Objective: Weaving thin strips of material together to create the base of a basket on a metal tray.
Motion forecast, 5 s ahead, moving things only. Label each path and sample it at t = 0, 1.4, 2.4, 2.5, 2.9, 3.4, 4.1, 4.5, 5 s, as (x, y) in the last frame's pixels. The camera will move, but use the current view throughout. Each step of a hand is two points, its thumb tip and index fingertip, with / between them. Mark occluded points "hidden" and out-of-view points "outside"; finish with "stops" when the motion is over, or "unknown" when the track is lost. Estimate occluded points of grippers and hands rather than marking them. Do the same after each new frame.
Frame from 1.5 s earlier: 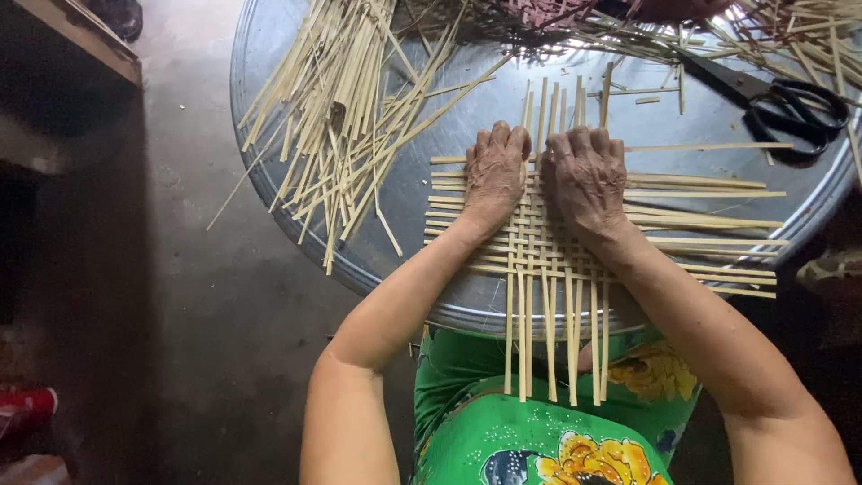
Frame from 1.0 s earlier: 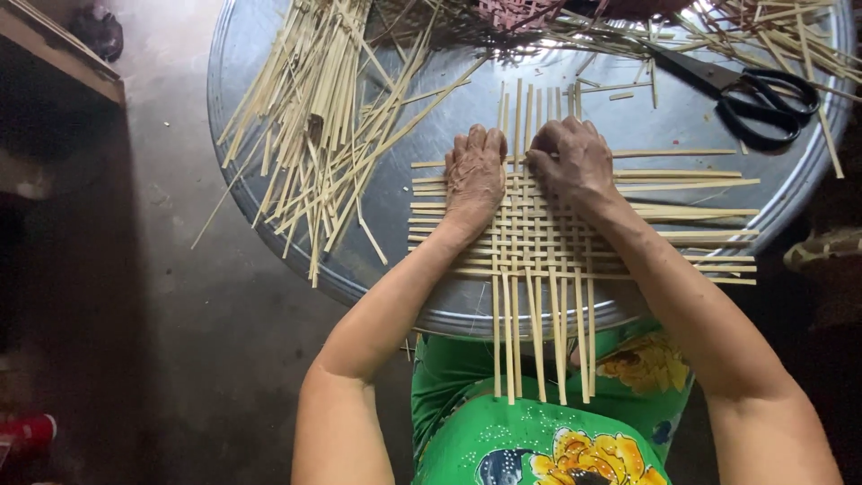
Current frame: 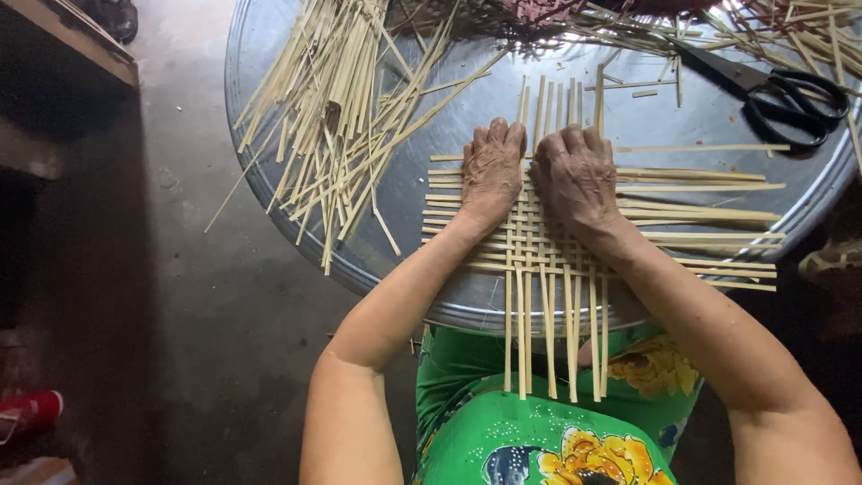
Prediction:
long thin bamboo strip: (622, 150) (615, 168) hidden hidden hidden hidden (638, 150) (626, 148) (609, 137)
left hand: (513, 162)/(520, 148) (546, 163)/(563, 152) (555, 142)/(558, 141) (558, 143)/(560, 140) (553, 143)/(557, 143) (543, 143)/(544, 140) (547, 159)/(549, 159) (561, 147)/(569, 140) (595, 148)/(586, 150)
right hand: (535, 167)/(545, 154) (571, 169)/(583, 183) (563, 86)/(560, 95) (561, 91)/(562, 84) (553, 77)/(565, 63) (597, 119)/(603, 115) (569, 157)/(566, 158) (594, 163)/(595, 161) (610, 157)/(606, 157)

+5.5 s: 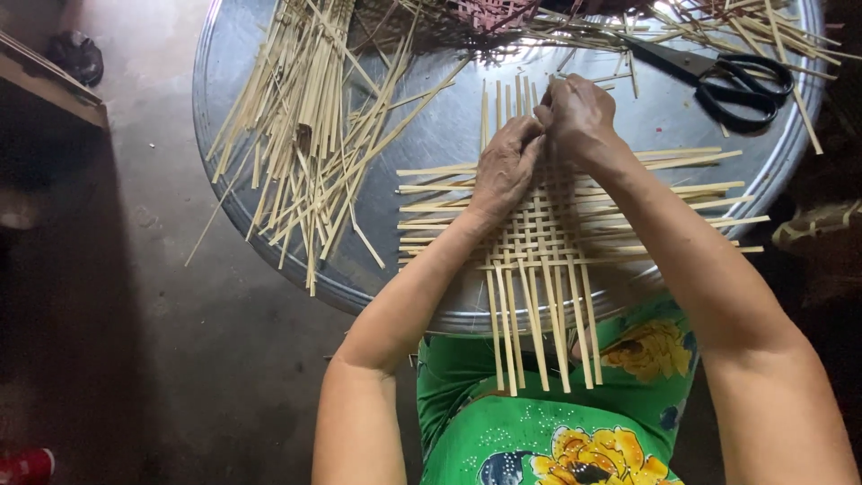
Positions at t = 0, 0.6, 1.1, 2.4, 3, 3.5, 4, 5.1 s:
left hand: (542, 136)/(543, 138) (528, 136)/(526, 132) (539, 156)/(536, 156) (578, 137)/(573, 138) (566, 130)/(562, 130) (567, 148)/(563, 144) (539, 149)/(548, 148) (541, 199)/(566, 188)
right hand: (535, 108)/(548, 112) (546, 112)/(555, 115) (560, 129)/(561, 129) (577, 130)/(571, 110) (564, 133)/(571, 127) (571, 138)/(578, 134) (580, 152)/(580, 146) (564, 174)/(567, 153)

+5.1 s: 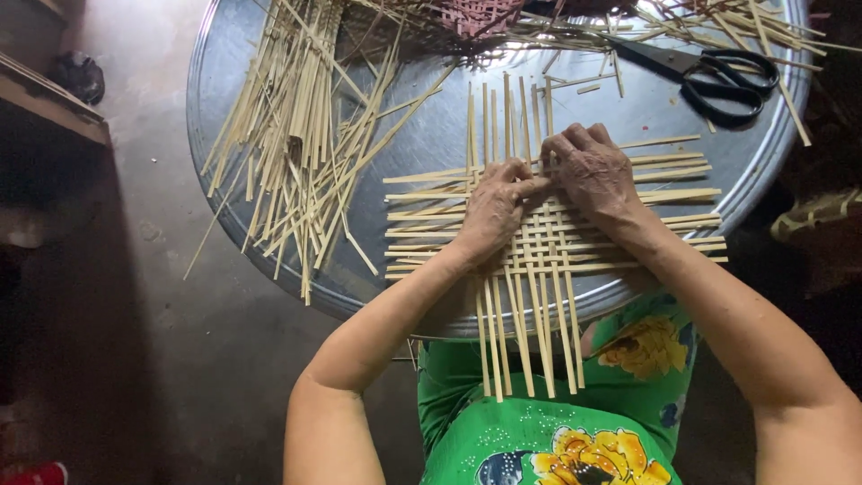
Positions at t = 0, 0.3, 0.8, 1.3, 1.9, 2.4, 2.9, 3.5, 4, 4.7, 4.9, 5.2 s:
left hand: (526, 200)/(549, 189) (525, 186)/(548, 177) (512, 175)/(521, 168) (509, 181)/(525, 170) (505, 172)/(513, 164) (503, 183)/(509, 168) (489, 169)/(497, 157) (486, 170)/(491, 151) (439, 145)/(459, 134) (463, 151)/(457, 144) stops
right hand: (548, 174)/(550, 153) (564, 157)/(547, 149) (551, 162)/(535, 150) (548, 167)/(527, 155) (548, 159)/(543, 152) (554, 157)/(548, 153) (554, 150)/(539, 147) (529, 160)/(508, 147) (531, 152)/(513, 145) (489, 182)/(479, 165) (485, 185)/(477, 165) (481, 177)/(475, 163)

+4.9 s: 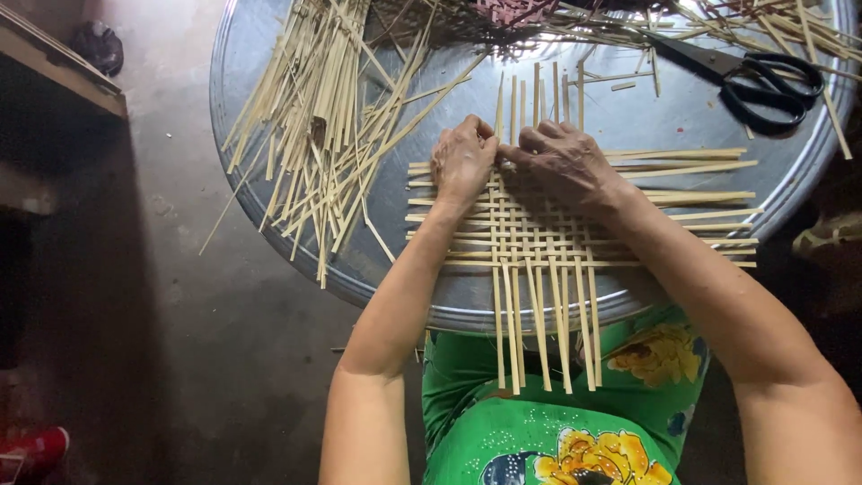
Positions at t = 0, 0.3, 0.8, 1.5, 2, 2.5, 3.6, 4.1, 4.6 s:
left hand: (495, 141)/(487, 140) (490, 142)/(486, 140) (503, 139)/(503, 133) (517, 160)/(517, 156) (511, 167)/(520, 158) (518, 162)/(526, 158) (509, 150)/(523, 144) (503, 172)/(518, 157) (487, 184)/(514, 154)
right hand: (513, 179)/(507, 158) (509, 171)/(504, 156) (609, 116)/(588, 107) (579, 156)/(572, 143) (572, 162)/(566, 148) (564, 166)/(567, 153) (534, 145)/(547, 138) (537, 144)/(539, 135) (536, 145)/(534, 140)

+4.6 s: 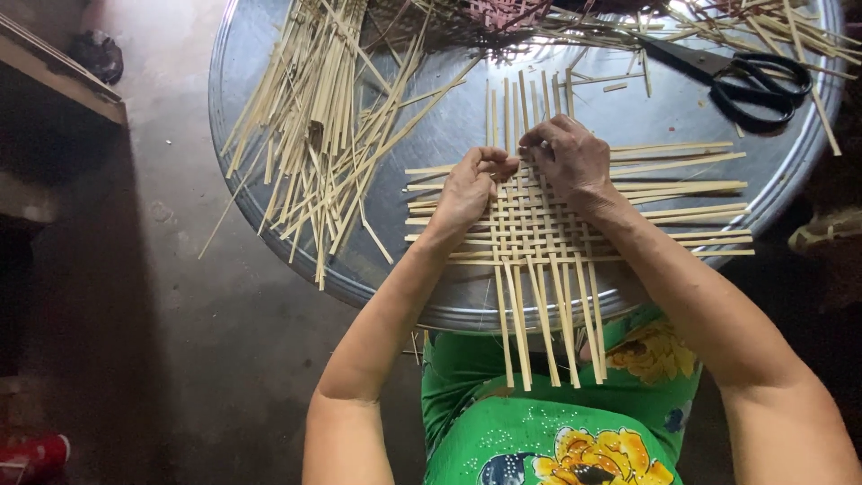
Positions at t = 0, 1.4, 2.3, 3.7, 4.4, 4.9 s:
single flat bamboo strip: (400, 128) (400, 128) (418, 100) (390, 149) stops
bunch of bamboo strips: hidden hidden hidden (303, 92) (290, 83) (282, 105)
left hand: (481, 186)/(507, 156) (403, 124)/(413, 122) (387, 136)/(392, 133) (335, 124)/(318, 94) (293, 131)/(291, 110) (282, 164)/(282, 157)
right hand: (530, 148)/(528, 143) (510, 152)/(505, 153) (511, 148)/(505, 149) (508, 154)/(507, 155) stops

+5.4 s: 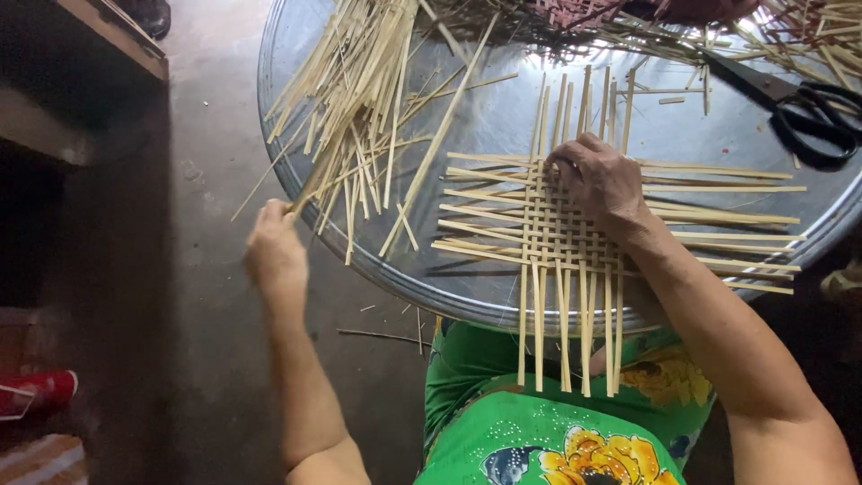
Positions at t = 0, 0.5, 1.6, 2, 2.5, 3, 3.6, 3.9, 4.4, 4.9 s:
bunch of bamboo strips: (343, 124) (357, 120) (432, 124) stops
left hand: (286, 220)/(292, 217) (325, 217)/(325, 215) (416, 197)/(432, 197) (435, 192)/(447, 192) (418, 220)/(424, 219) (408, 236)/(412, 236) (457, 187)/(458, 187) (507, 158)/(505, 156) (533, 143)/(525, 135) (475, 98)/(479, 88)
right hand: (557, 158)/(553, 158) (556, 159)/(555, 158) (522, 188)/(512, 169) (524, 188)/(511, 173) (526, 186)/(510, 172) (525, 184)/(507, 172) (524, 186)/(508, 173) (522, 185)/(508, 172) (525, 179)/(533, 177) (529, 177)/(520, 166)

